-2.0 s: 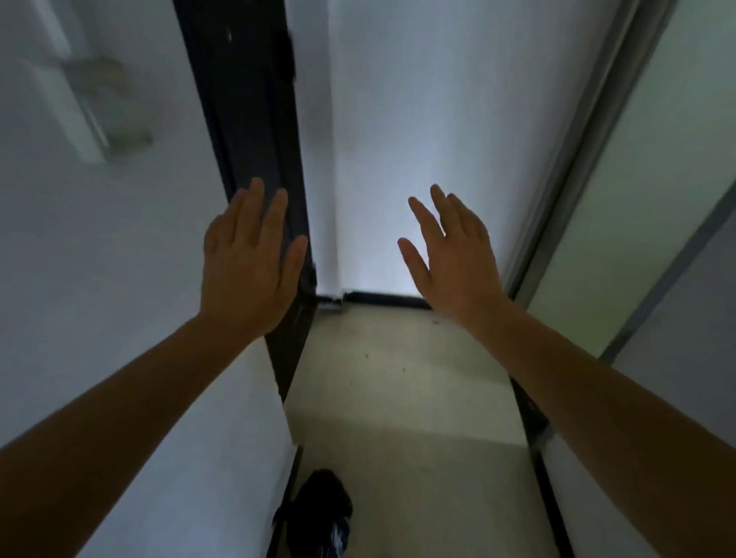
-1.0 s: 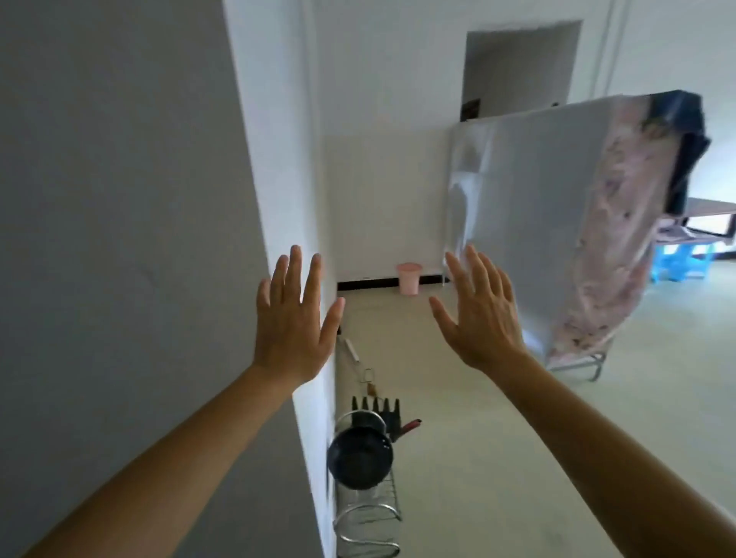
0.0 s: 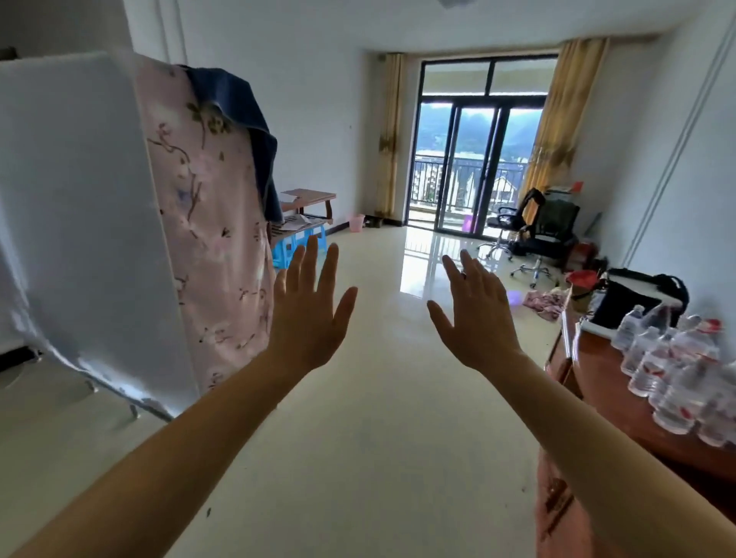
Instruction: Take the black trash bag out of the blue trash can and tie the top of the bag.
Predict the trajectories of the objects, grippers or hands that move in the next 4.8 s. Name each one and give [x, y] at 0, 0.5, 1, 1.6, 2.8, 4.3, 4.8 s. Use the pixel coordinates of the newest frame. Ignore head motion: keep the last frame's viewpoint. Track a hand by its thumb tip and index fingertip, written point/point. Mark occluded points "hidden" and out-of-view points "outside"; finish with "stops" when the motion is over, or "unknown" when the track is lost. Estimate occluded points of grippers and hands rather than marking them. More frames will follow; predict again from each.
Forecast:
black trash bag: hidden [475, 276] [475, 276] [475, 276] [475, 276] [479, 274] [487, 266]
left hand: [352, 287]/[329, 247] [435, 238]/[428, 219] [445, 204]/[440, 193] [459, 193]/[457, 185] [482, 198]/[479, 195] [463, 273]/[464, 273] [492, 259]/[492, 260]
right hand: [433, 306]/[450, 261] [483, 258]/[498, 235] [477, 214]/[488, 200] [483, 200]/[491, 192] [501, 202]/[507, 199] [489, 279]/[492, 281] [493, 281]/[494, 283]

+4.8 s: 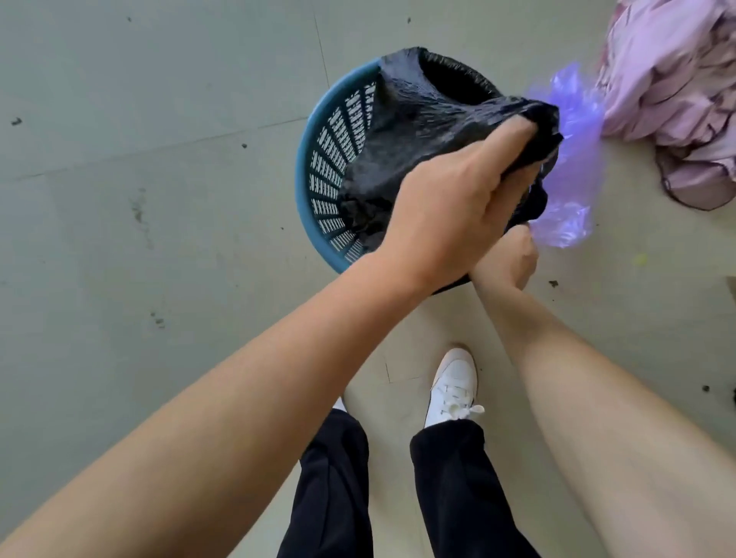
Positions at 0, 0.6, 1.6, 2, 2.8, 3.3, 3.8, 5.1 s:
black trash bag: [420, 132] [441, 174] hidden hidden [51, 289] [121, 263] [93, 263] [141, 295]
left hand: [518, 152]/[508, 143] [309, 102]/[325, 111] unknown
right hand: [491, 229]/[501, 234] [617, 126]/[592, 158] unknown

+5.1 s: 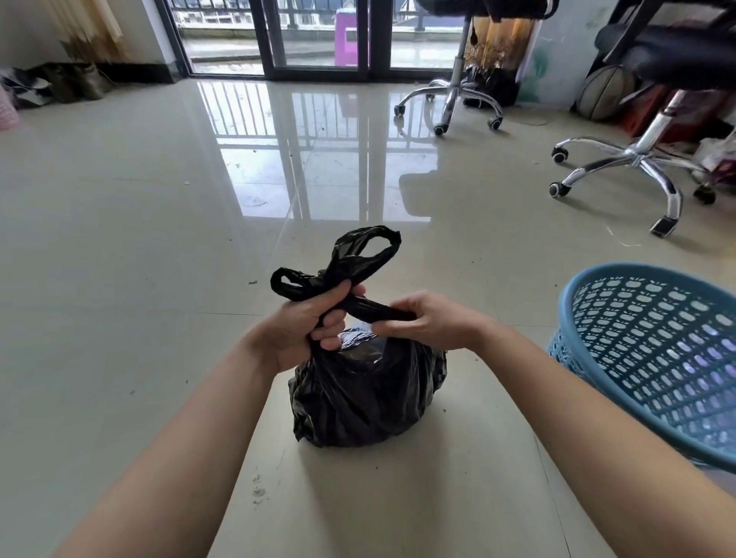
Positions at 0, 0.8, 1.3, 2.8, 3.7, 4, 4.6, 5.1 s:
black trash bag: [366, 382] [366, 372] [355, 381] [370, 381] [384, 384] [379, 385] [371, 385] [371, 381]
left hand: [351, 284]/[366, 296] [333, 275]/[354, 276] [339, 300]/[347, 290] [274, 300]/[306, 318] [346, 335]/[344, 347] [336, 318]/[330, 334] [345, 365]/[345, 372] [311, 330]/[333, 341]
right hand: [371, 328]/[375, 329] [401, 260]/[392, 250] [396, 306]/[381, 275] [444, 298]/[430, 308] [421, 333]/[455, 359] [410, 328]/[432, 347] [399, 348]/[403, 360] [429, 322]/[429, 335]

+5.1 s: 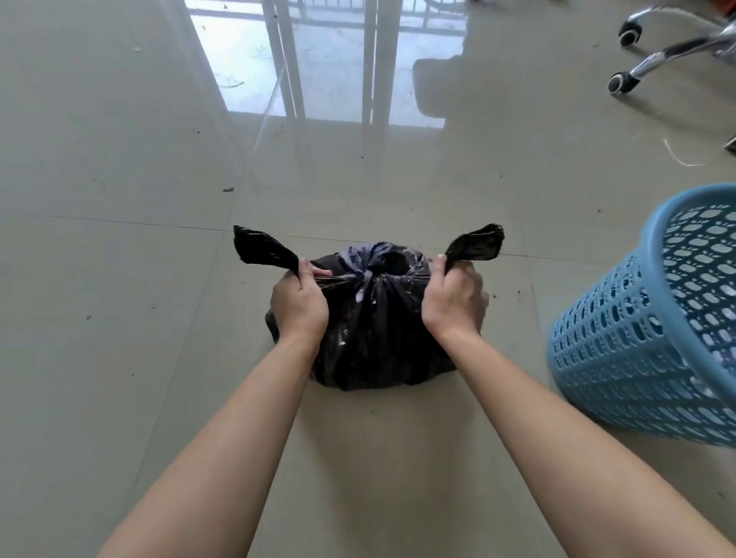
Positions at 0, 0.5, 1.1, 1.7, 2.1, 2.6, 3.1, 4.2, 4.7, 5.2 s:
black trash bag: [371, 322] [388, 311] [385, 315] [390, 379] [382, 380] [366, 374] [366, 377] [366, 363] [363, 341] [375, 362]
left hand: [297, 257]/[325, 272] [327, 202]/[348, 231] [312, 207]/[337, 211] [327, 240]/[332, 271] [326, 252]/[320, 278] [328, 267]/[336, 278] [361, 284]/[373, 290] [356, 283]/[352, 302] [363, 306]/[367, 296] [336, 300]/[330, 302]
right hand: [448, 253]/[446, 269] [422, 205]/[431, 227] [457, 216]/[440, 231] [377, 303]/[387, 298] [381, 318]/[379, 316] [378, 289]/[370, 295] [370, 299]/[375, 317] [443, 232]/[437, 246] [413, 273]/[412, 267] [384, 319]/[373, 310]

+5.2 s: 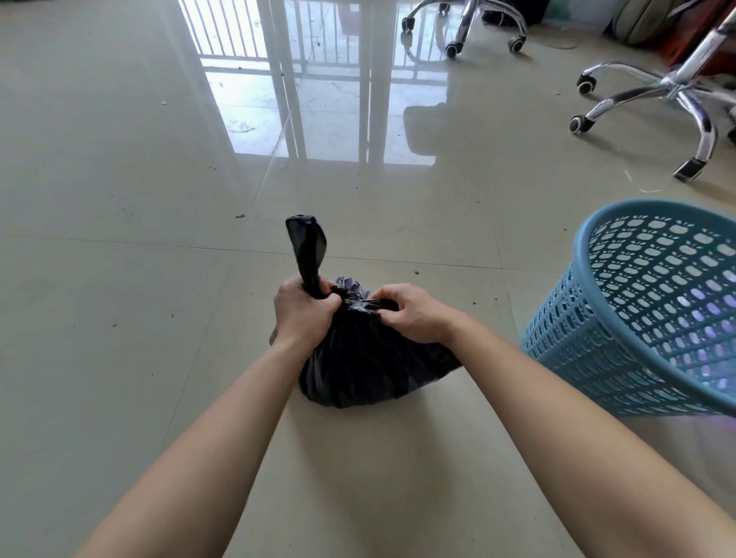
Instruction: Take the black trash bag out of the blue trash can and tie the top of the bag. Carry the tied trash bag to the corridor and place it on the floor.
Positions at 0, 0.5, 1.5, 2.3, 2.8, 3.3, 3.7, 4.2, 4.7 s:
black trash bag: [366, 351] [364, 349] [367, 363] [367, 338] [368, 333] [356, 232] hidden hidden hidden
left hand: [333, 299]/[328, 300] [340, 300]/[348, 284] [348, 306]/[335, 306] [312, 267]/[319, 286] [341, 292]/[347, 301] [306, 186]/[322, 200] unknown
right hand: [373, 314]/[364, 307] [371, 311]/[365, 302] [373, 302]/[363, 281] [423, 301]/[414, 296] [401, 303]/[431, 278] [410, 207]/[441, 168] unknown

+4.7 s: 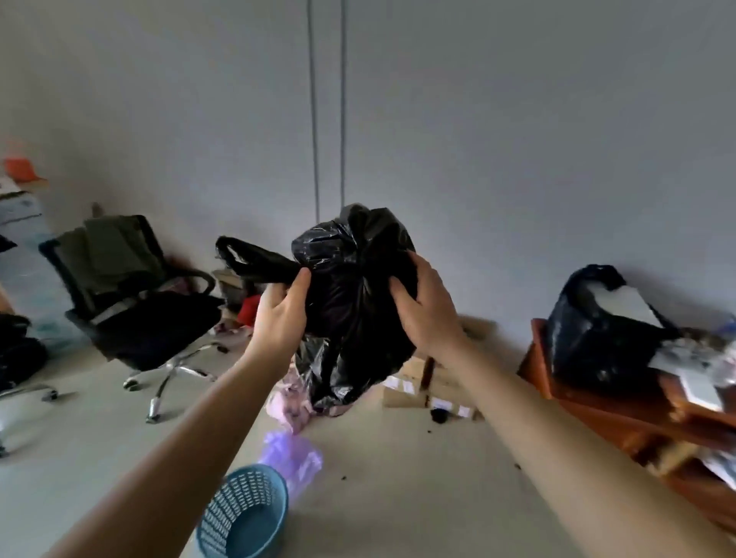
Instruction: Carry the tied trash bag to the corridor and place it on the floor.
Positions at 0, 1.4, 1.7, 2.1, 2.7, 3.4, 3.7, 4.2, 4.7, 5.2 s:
black trash bag: [352, 305] outside outside outside outside outside outside outside outside outside
left hand: [308, 267]/[316, 275] outside outside outside outside outside outside outside outside outside
right hand: [388, 272]/[394, 249] outside outside outside unknown

